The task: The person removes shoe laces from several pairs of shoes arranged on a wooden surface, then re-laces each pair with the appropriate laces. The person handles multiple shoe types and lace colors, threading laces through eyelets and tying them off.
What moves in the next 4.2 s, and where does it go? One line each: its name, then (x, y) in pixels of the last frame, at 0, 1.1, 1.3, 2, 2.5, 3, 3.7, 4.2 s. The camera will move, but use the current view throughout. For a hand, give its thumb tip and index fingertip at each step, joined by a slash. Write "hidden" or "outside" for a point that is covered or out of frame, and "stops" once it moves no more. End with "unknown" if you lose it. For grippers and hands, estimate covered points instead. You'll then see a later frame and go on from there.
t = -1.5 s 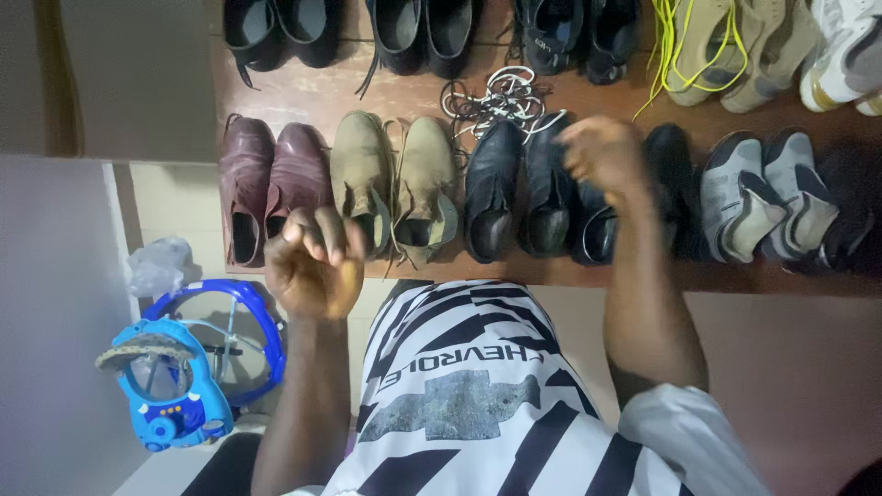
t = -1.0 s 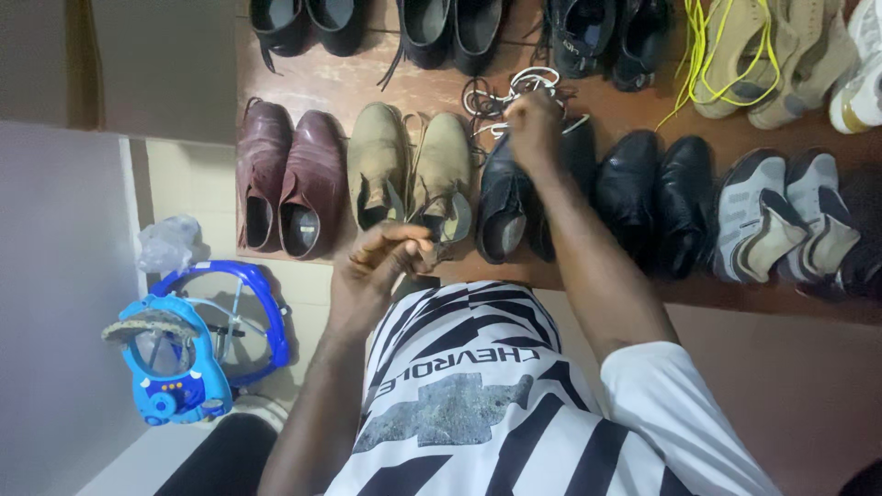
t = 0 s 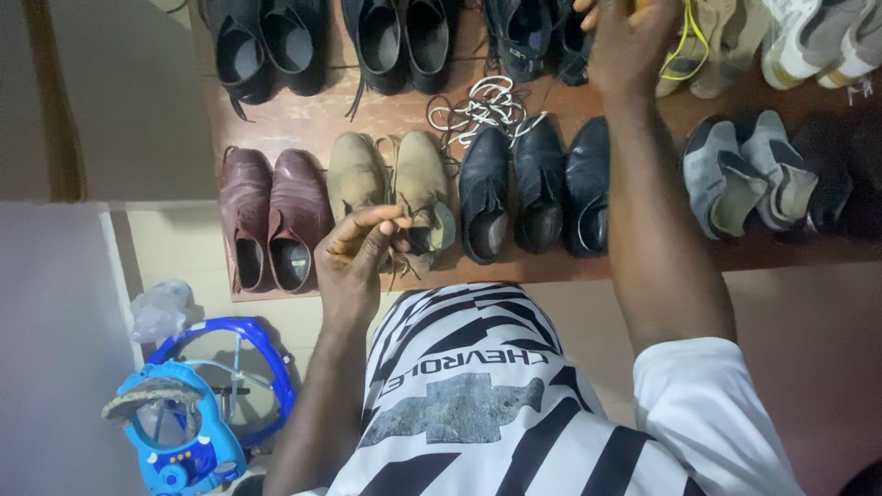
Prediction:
black shoelace: (531, 76) (439, 180) (449, 208) (482, 220) (428, 239) (446, 230) (520, 229) (431, 223)
left hand: (385, 224)/(393, 211) (420, 208)/(418, 203) (432, 218)/(432, 212) (385, 238)/(387, 235) (387, 245)/(386, 237) (436, 248)/(442, 242) (534, 242)/(541, 227) (210, 278)/(238, 251)
right hand: outside (463, 163)/(452, 160) (461, 177)/(446, 174) (772, 227)/(772, 197) (491, 249)/(478, 238) (458, 247)/(453, 225) (532, 253)/(513, 237) (568, 203)/(545, 203)

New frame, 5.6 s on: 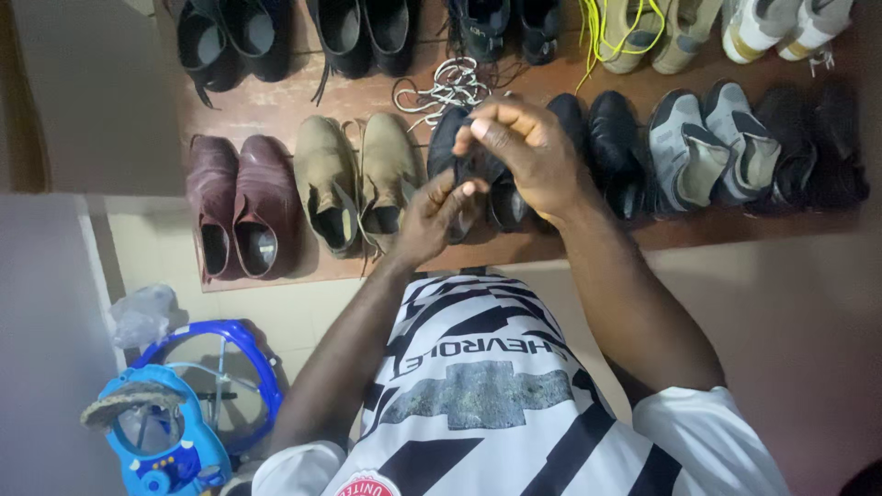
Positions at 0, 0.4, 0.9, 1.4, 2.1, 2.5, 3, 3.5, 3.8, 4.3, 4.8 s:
black shoelace: (462, 163) (487, 158) (494, 152) (503, 149) (509, 143) (553, 105) stops
black shoelace: (416, 94) (416, 94) (416, 94) (416, 94) (416, 94) (416, 94) (496, 92) (481, 157) (470, 168) (448, 184) (423, 188)
left hand: (472, 189)/(479, 182) (465, 208)/(466, 216) (484, 216)/(477, 217) (499, 232)/(483, 242) (486, 236)/(479, 228) (461, 210)/(455, 166) (476, 210)/(454, 173) (471, 139)/(484, 144) (411, 141)/(426, 146) (417, 138)/(422, 131) (369, 151)/(361, 146)
right hand: (481, 127)/(467, 140) (502, 111)/(496, 118) (482, 108)/(479, 113) (493, 114)/(495, 117) (545, 122)/(538, 121) (525, 114)/(521, 111) (499, 95)/(504, 94) (492, 180)/(482, 173) (527, 151)/(514, 149) (466, 187)/(452, 181) (463, 179)/(454, 188)

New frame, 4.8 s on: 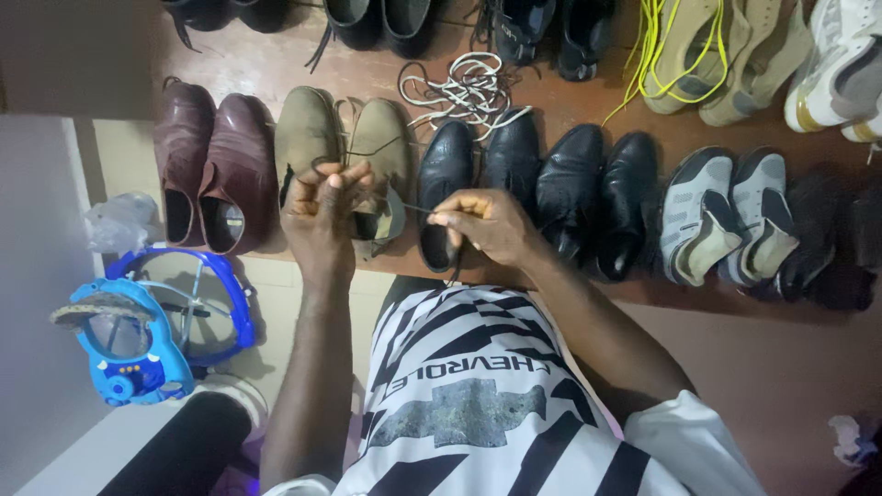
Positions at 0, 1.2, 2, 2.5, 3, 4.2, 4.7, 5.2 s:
black shoelace: (400, 204) (439, 143) (458, 184) (500, 178) (460, 207) (435, 218) (441, 230) (436, 234)
left hand: (337, 174)/(331, 164) (387, 217)/(396, 209) (391, 162)/(411, 160) (374, 167)/(393, 163) (400, 190)/(403, 176) (423, 228)/(444, 202) (428, 235)/(457, 206) (427, 229)/(440, 215)
right hand: (439, 215)/(428, 219) (493, 65)/(493, 68) (526, 201)/(501, 194) (676, 242)/(667, 211) (551, 228)/(549, 216) (445, 229)/(441, 215) (453, 226)/(447, 229) (451, 245)/(441, 225)

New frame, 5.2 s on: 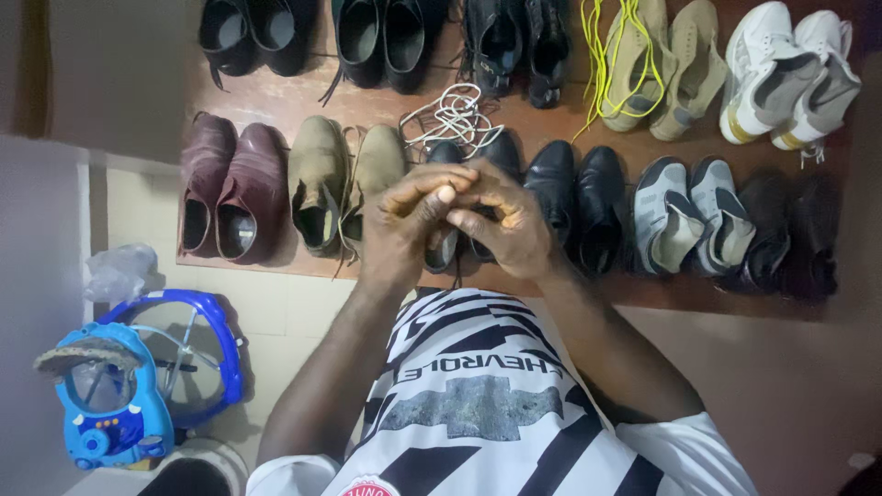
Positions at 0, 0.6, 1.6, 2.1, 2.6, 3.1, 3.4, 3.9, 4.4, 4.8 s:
black shoelace: (452, 200) (399, 133) (635, 209) (691, 224) (656, 215) (578, 214) (576, 221) (588, 210) stops
left hand: (446, 192)/(457, 180) (123, 130)/(135, 116) (533, 213)/(546, 177) (643, 256)/(653, 245) (606, 261)/(597, 266) (572, 278)/(566, 278) (577, 290)/(567, 281) (524, 272)/(516, 237) (535, 258)/(529, 225) (473, 201)/(468, 182)
right hand: (466, 209)/(456, 195) (612, 174)/(587, 175) (753, 254)/(713, 238) (830, 199)/(794, 193) (761, 152)/(742, 153) (598, 154)/(588, 150) (605, 158)/(597, 150) (572, 232)/(605, 197) (575, 217)/(599, 187) (506, 132)/(495, 110)

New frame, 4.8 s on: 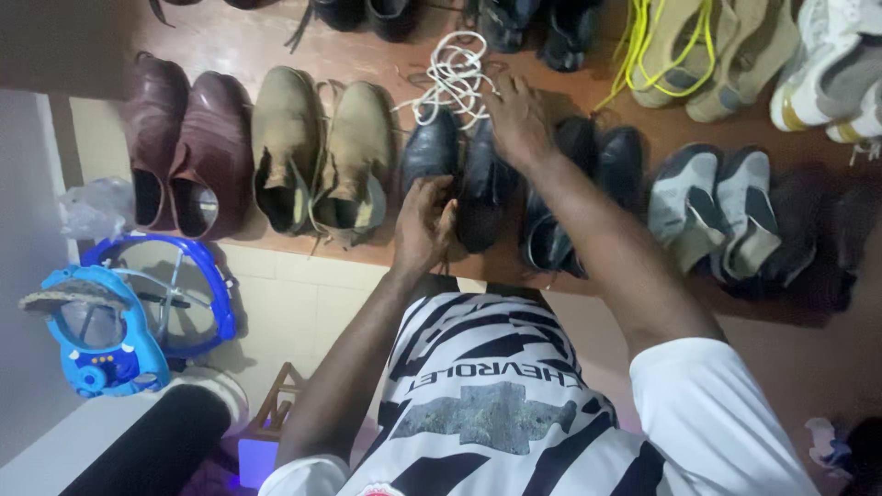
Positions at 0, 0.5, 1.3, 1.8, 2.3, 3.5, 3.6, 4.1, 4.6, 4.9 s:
white shoelace: (453, 80) (473, 96) (629, 118) (683, 272) (677, 292) (669, 264) (660, 260) (652, 278) (641, 255) (632, 244)
left hand: (453, 202)/(449, 180) (439, 118)/(429, 103) (611, 183)/(642, 142) (814, 313)/(864, 303) (732, 325)/(738, 317) (734, 373)/(748, 368) (729, 364)/(735, 359) (687, 329)/(681, 323) (708, 346)/(706, 337) (722, 358)/(731, 346)
right hand: (498, 116)/(486, 90) (528, 118)/(527, 115) (765, 210)/(802, 162) (784, 368)/(745, 359) (822, 380)/(763, 387) (790, 354)/(727, 359) (789, 365)/(727, 348) outside (759, 357)/(746, 340) (718, 343)/(699, 328)

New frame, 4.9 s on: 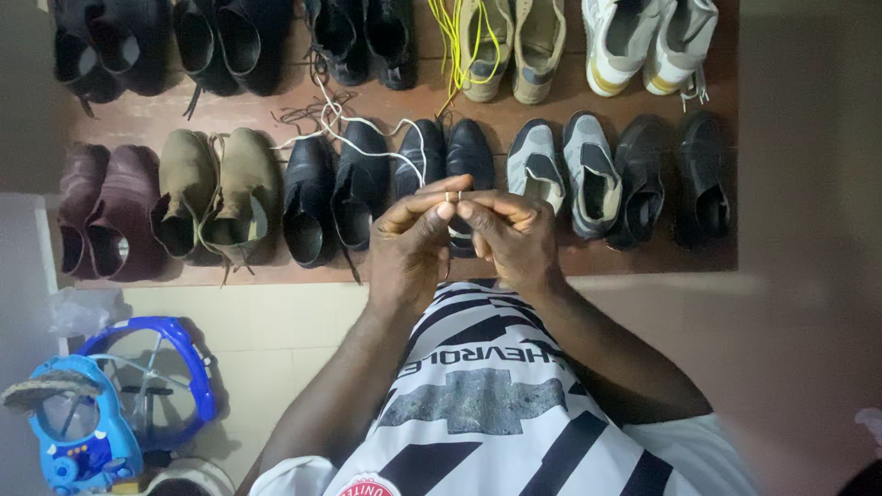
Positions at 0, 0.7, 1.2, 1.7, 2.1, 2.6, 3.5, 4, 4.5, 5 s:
white shoelace: (411, 154) (417, 161) (416, 163) (421, 195) (426, 153) (470, 151) (547, 140) (570, 130) (659, 150) (677, 136)
left hand: (444, 211)/(452, 200) (466, 228)/(473, 208) (461, 227)/(466, 206) (354, 187)/(360, 180) (164, 175)/(164, 163) (346, 166)/(344, 158) (457, 195)/(449, 176) (580, 192)/(590, 174) (565, 182)/(573, 203) (639, 222)/(635, 225)
right hand: (464, 210)/(456, 205) (478, 219)/(467, 223) (448, 237)/(446, 209) (476, 225)/(461, 233) (598, 159)/(569, 177) (630, 145)/(585, 161) (708, 82)/(675, 95) (625, 116)/(616, 55) unknown

